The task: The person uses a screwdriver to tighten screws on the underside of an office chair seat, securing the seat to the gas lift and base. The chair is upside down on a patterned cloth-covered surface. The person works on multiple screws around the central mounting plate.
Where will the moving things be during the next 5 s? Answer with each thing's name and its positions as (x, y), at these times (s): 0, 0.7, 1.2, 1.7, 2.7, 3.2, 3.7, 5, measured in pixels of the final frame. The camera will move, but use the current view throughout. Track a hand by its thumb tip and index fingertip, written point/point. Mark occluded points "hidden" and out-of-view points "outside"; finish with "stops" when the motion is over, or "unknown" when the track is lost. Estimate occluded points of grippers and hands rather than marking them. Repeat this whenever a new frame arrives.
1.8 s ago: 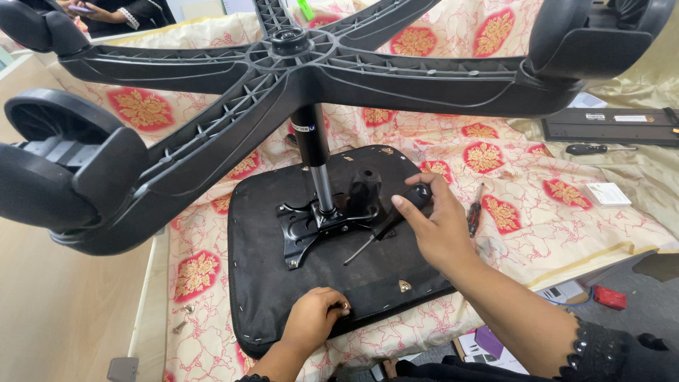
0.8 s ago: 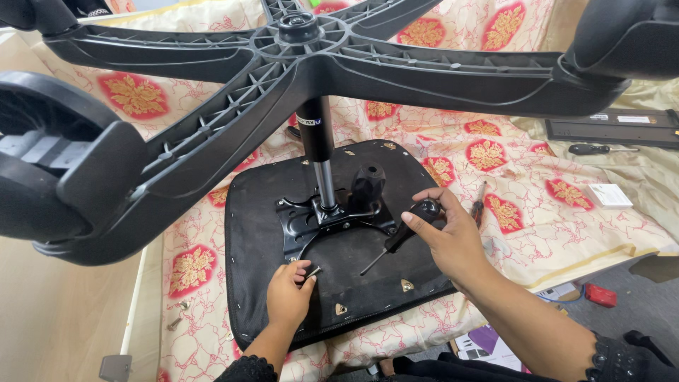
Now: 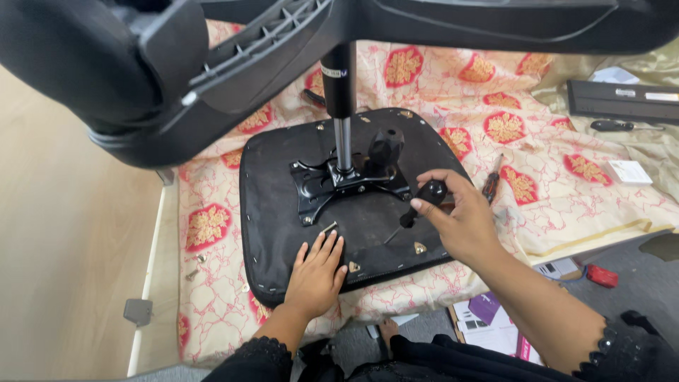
black-handled screwdriver: (416, 211) (420, 217) (453, 211) (450, 215) (446, 219) (440, 220) (442, 234) (447, 232)
silver screw: (420, 247) (420, 247) (420, 247) (420, 247) (420, 247) (423, 258) stops
left hand: (344, 268)/(340, 238) (350, 278)/(340, 246) (351, 278)/(339, 245) (352, 278)/(338, 245) (353, 281)/(340, 248) stops
right hand: (416, 203)/(422, 182) (418, 208)/(424, 188) (451, 199)/(457, 181) (448, 205)/(453, 184) (432, 212)/(451, 189) (428, 222)/(439, 198) (440, 248)/(437, 236) (446, 239)/(451, 225)

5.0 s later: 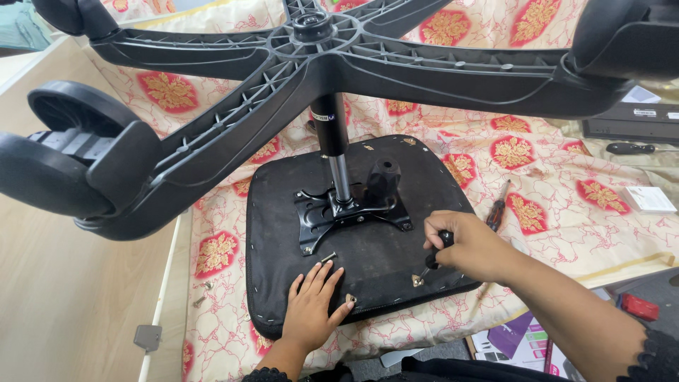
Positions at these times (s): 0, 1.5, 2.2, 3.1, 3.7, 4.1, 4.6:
black-handled screwdriver: (437, 253) (427, 242) (433, 247) (432, 244) (433, 253) (440, 245) (435, 248)
right hand: (436, 260)/(441, 246) (414, 227)/(420, 212) (432, 242)/(430, 232) (432, 243)/(422, 227) (425, 232)/(440, 218) (449, 239)/(428, 231) (433, 226)/(439, 199)

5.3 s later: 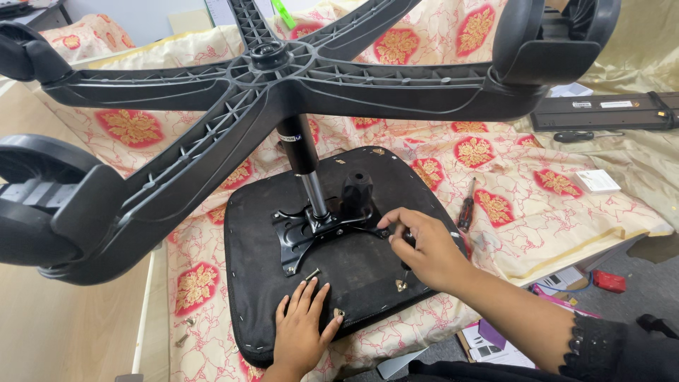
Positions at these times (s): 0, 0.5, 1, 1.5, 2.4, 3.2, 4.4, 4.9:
right hand: (394, 238)/(385, 228) (408, 229)/(430, 221) (409, 254)/(410, 238) (398, 231)/(411, 217) (427, 255)/(412, 249) (412, 245)/(418, 222) (402, 248)/(412, 236) (407, 224)/(412, 214)

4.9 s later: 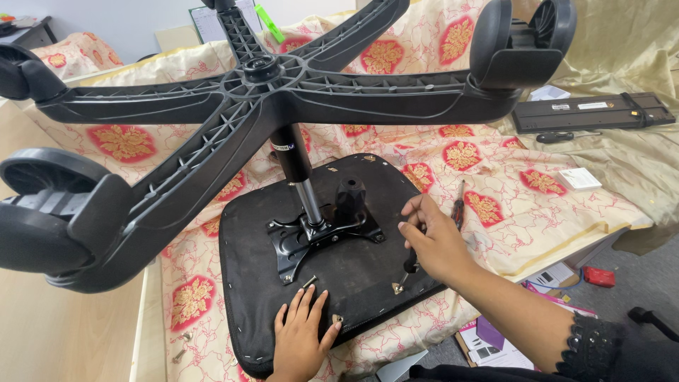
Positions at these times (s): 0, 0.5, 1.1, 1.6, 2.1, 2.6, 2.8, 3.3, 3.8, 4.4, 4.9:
right hand: (402, 225)/(406, 216) (391, 241)/(402, 228) (404, 249)/(409, 228) (398, 243)/(406, 235) (400, 257)/(409, 244) (406, 232)/(421, 228) (406, 249)/(406, 238) (391, 223)/(387, 216) (398, 224)/(411, 216) (411, 253)/(419, 237) (383, 242)/(408, 235)

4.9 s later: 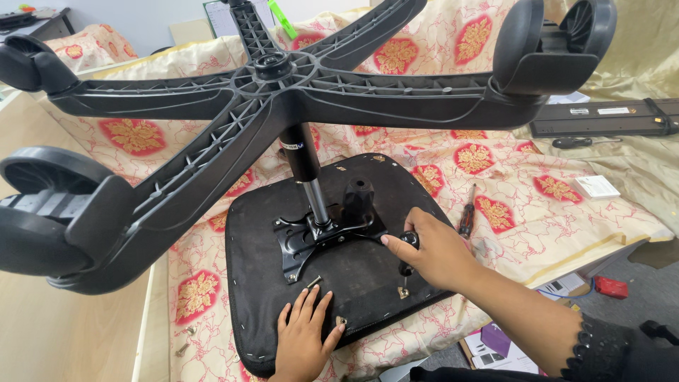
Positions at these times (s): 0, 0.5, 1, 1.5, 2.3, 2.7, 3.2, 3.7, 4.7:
black-handled screwdriver: (407, 256) (410, 248) (417, 251) (419, 248) (414, 256) (425, 251) stops
right hand: (390, 245)/(415, 238) (404, 237)/(400, 226) (406, 240)/(412, 228) (414, 235)/(428, 220) (405, 248)/(411, 238) (414, 230)/(432, 218) (418, 238)/(432, 225) (423, 244)/(423, 237) (418, 242)/(424, 238)

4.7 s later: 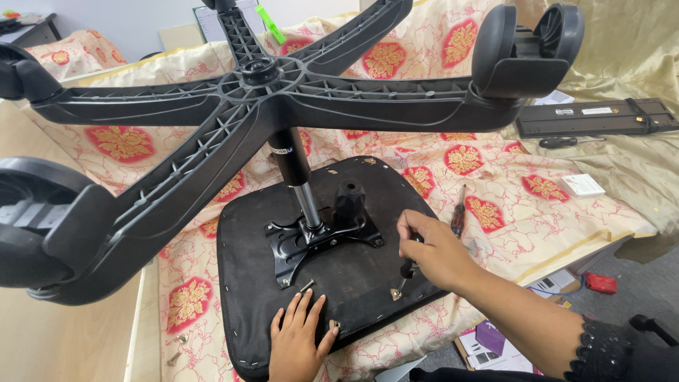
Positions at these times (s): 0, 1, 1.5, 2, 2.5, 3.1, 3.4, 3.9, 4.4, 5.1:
black-handled screwdriver: (411, 257) (410, 256) (407, 256) (405, 255) (404, 261) (406, 258) (405, 252) (397, 247) (404, 254) (406, 249)
right hand: (406, 245)/(413, 242) (406, 247)/(403, 233) (395, 233)/(404, 218) (417, 252)/(390, 245) (380, 234)/(372, 220) (381, 247)/(405, 240) (390, 229)/(393, 230) (390, 222)/(396, 216) (402, 233)/(402, 232) (398, 233)/(399, 224)

